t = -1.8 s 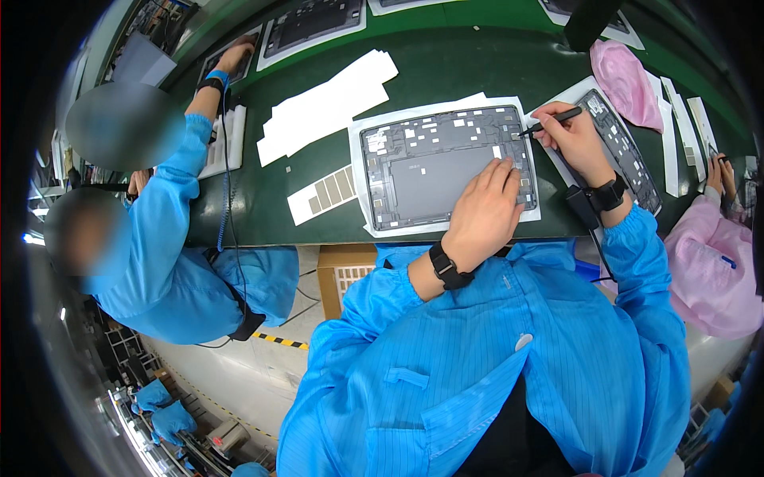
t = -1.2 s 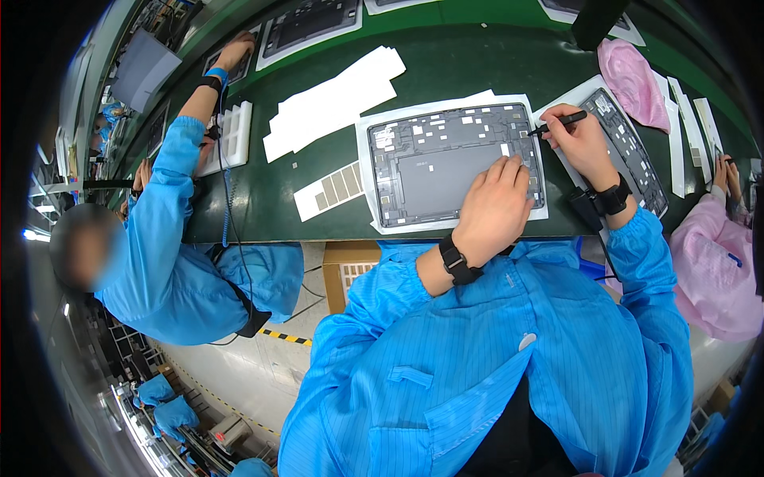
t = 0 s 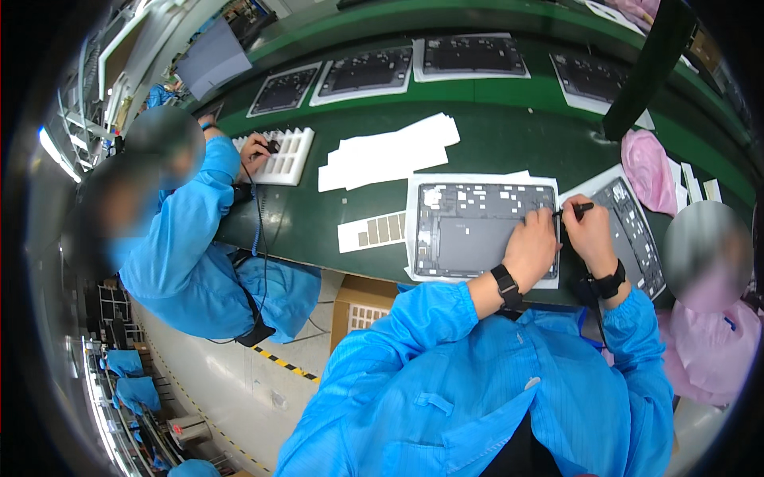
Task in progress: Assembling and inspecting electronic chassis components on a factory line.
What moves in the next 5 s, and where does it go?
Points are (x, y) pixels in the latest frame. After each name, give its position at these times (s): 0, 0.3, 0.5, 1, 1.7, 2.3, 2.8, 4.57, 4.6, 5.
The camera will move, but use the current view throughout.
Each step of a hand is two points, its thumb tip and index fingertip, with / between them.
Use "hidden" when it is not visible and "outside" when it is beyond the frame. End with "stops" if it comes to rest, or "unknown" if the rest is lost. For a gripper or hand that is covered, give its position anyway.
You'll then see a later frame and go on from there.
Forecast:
black tweezers: (574, 209) (577, 202) (610, 209) (556, 232) hidden hidden hidden hidden hidden hidden
dark tablet chassis with white liner: (482, 230) (482, 230) (482, 230) (482, 224) (479, 75) (490, 74) (480, 79) (298, 101) (310, 85) (372, 55)
dark tablet chassis with white liner: (364, 72) (364, 72) (364, 72) (364, 72) (364, 72) (338, 72) (315, 68) (256, 223) (266, 210) (275, 169)
left hand: (556, 246)/(544, 213) (554, 242)/(540, 213) (550, 237)/(540, 206) (419, 210)/(408, 210) (425, 58)/(425, 69) (373, 92)/(369, 84) (344, 59)/(341, 62) (193, 235)/(200, 229) (194, 242)/(200, 236) (184, 174)/(181, 161)
right hand: (569, 206)/(568, 207) (571, 197)/(571, 203) (596, 200)/(589, 212) (556, 238)/(562, 240) (538, 77)/(539, 86) (543, 55)/(541, 61) (531, 75)/(529, 73) (347, 70)/(356, 70) (341, 73)/(352, 71) (376, 42)/(402, 58)

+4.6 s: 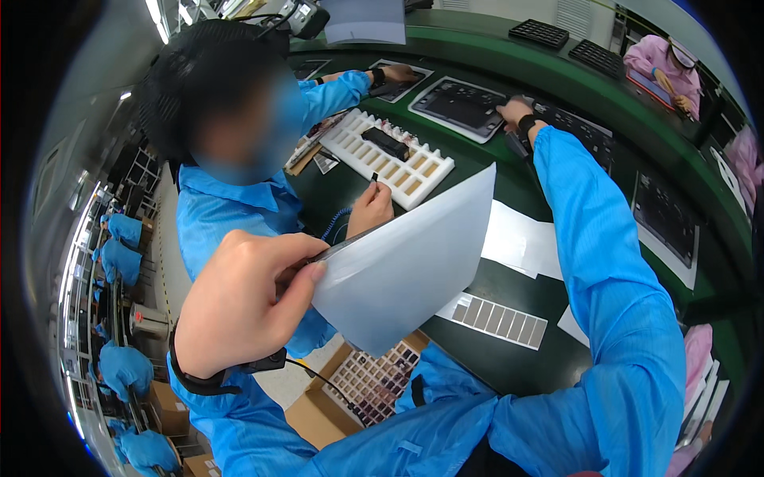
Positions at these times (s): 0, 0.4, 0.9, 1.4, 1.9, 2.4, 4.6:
black tweezers: hidden hidden (646, 364) (612, 366) (592, 376) (600, 383) (598, 382)
dark tablet chassis with white liner: (462, 105) (570, 143) (570, 143) (570, 143) (570, 143) (581, 135) (681, 211)
dark tablet chassis with white liner: (403, 256) (463, 246) (572, 355) (560, 347) (558, 357) stops
left hand: (315, 274)/(323, 264) (383, 219)/(380, 185) (603, 412)/(608, 393) (581, 226)/(568, 226) (459, 122)/(446, 121) (482, 126)/(475, 126) (550, 145)/(549, 136)
right hand: (497, 111)/(506, 115) (587, 139)/(595, 167) (637, 360)/(630, 360) (608, 374)/(609, 379) (596, 387)/(596, 388) (597, 390)/(600, 397) (594, 385)/(596, 391)

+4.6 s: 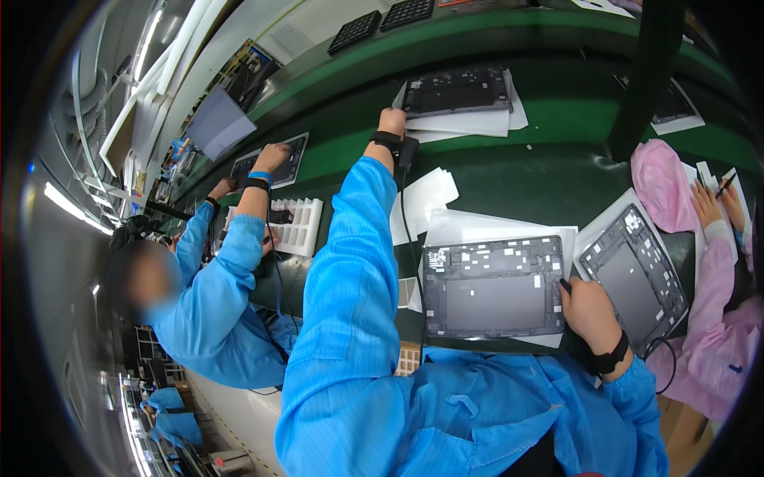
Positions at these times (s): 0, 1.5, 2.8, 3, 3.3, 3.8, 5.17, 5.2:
black tweezers: (566, 286) hidden hidden hidden hidden (694, 321) (420, 264) (420, 265)
dark tablet chassis with white liner: (456, 92) (437, 76) (442, 108) (427, 105) (463, 125) (647, 262) (613, 288) (613, 288)
dark tablet chassis with white liner: (495, 100) (495, 100) (443, 120) (430, 118) (461, 146) (632, 282) hidden hidden
left hand: (406, 121)/(403, 114) (409, 76)/(410, 83) (406, 108)/(403, 116) (381, 114)/(376, 114) (390, 106)/(395, 120) (622, 199)/(606, 198) (451, 316)/(440, 291) (452, 316)/(442, 292)
right hand: (562, 291)/(572, 295) (507, 97)/(509, 102) (490, 107)/(496, 107) (475, 102)/(482, 110) (530, 133)/(539, 147) (679, 318)/(677, 322) (408, 261)/(418, 268) (407, 262)/(417, 270)

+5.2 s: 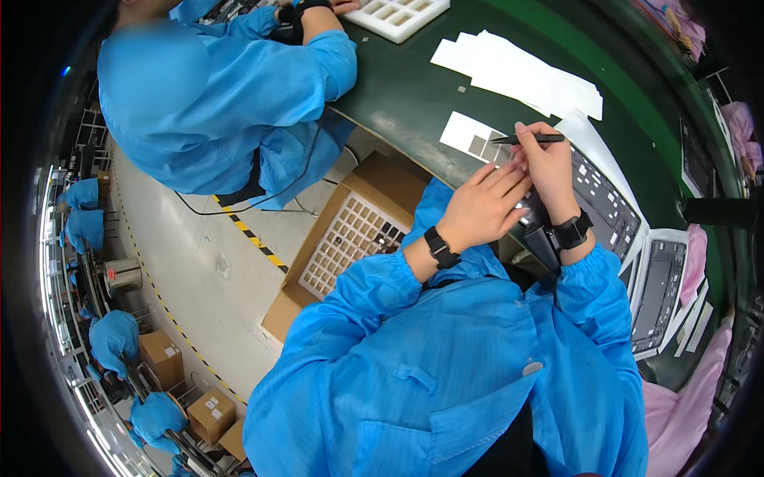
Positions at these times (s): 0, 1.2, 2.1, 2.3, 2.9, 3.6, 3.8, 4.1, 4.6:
black tweezers: (529, 138) (581, 155) (558, 203) (558, 204) (573, 160) (510, 139) (512, 138) (547, 140) (634, 279)
left hand: (522, 212)/(528, 180) (523, 214)/(527, 178) (511, 191)/(509, 187) (518, 190)/(509, 188) (522, 192)/(512, 192) (489, 182)/(496, 160) (488, 181)/(496, 161) (493, 185)/(499, 168) (578, 269)/(589, 259)
right hand: (520, 125)/(518, 140) (578, 139)/(572, 137) (549, 191)/(544, 192) (549, 193)/(543, 193) (572, 142)/(562, 154) (497, 128)/(496, 140) (499, 129)/(499, 138) (530, 124)/(522, 125) (632, 267)/(627, 262)

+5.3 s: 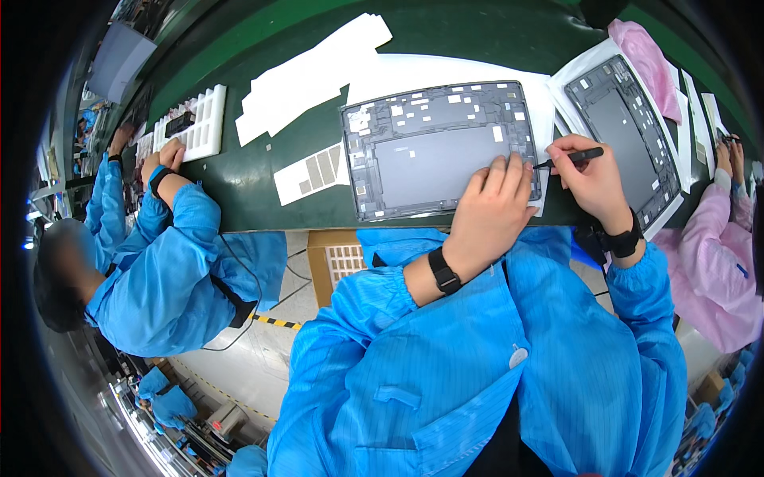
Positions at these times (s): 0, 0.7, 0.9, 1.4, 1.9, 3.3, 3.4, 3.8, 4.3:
black tweezers: (571, 159) (342, 131) (330, 152) (332, 149) (348, 118) (552, 96) (552, 94) (586, 83) hidden
left hand: (529, 209)/(527, 165) (352, 201)/(344, 190) (336, 208)/(323, 191) (337, 207)/(325, 190) (337, 207)/(327, 192) (530, 166)/(515, 126) (534, 160)/(515, 114) (542, 157)/(518, 128) (360, 146)/(337, 153)
right hand: (553, 153)/(549, 154) (318, 131)/(334, 142) (309, 155)/(327, 161) (314, 155)/(329, 158) (328, 117)/(330, 118) (537, 92)/(535, 98) (535, 92)/(535, 98) (577, 65)/(571, 84) (536, 131)/(556, 133)

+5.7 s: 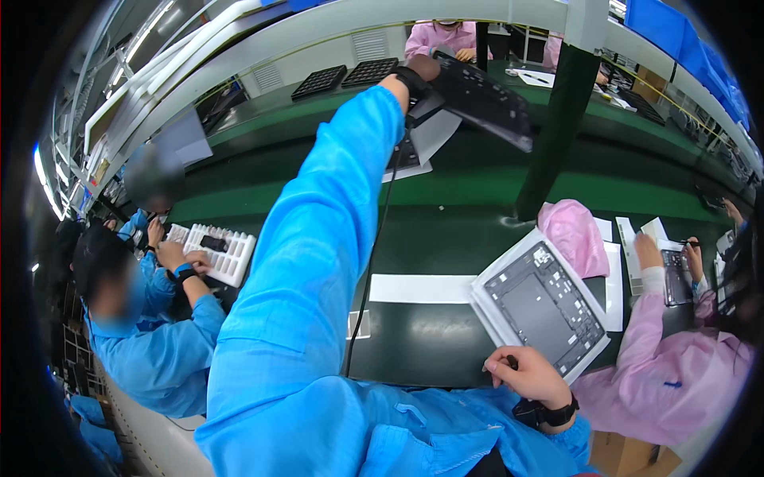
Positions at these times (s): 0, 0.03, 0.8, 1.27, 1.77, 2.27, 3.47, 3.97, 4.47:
black tweezers: (511, 363) (513, 360) (500, 360) (503, 365) (477, 344) (405, 267) (361, 295) (302, 329) (302, 328)
dark tablet chassis with white liner: (480, 99) (486, 95) (479, 158) (464, 158) stops
dark tablet chassis with white liner: (405, 153) (405, 153) (405, 153) (369, 157) (351, 142) (355, 192) (356, 343) stops
left hand: (427, 78)/(430, 75) (430, 81)/(438, 74) (433, 149)/(438, 141) (329, 164)/(321, 166) (301, 141)/(299, 140) (267, 174)/(274, 174) (338, 351)/(323, 330) (333, 356)/(324, 344) (333, 357)/(324, 344)
right hand: (488, 367)/(488, 373) (492, 365)/(491, 371) (479, 362)/(481, 368) (484, 367)/(485, 373) (454, 350)/(458, 358) (411, 231)/(384, 241) (354, 269)/(356, 293) (291, 327)/(301, 329) (292, 328)/(300, 330)

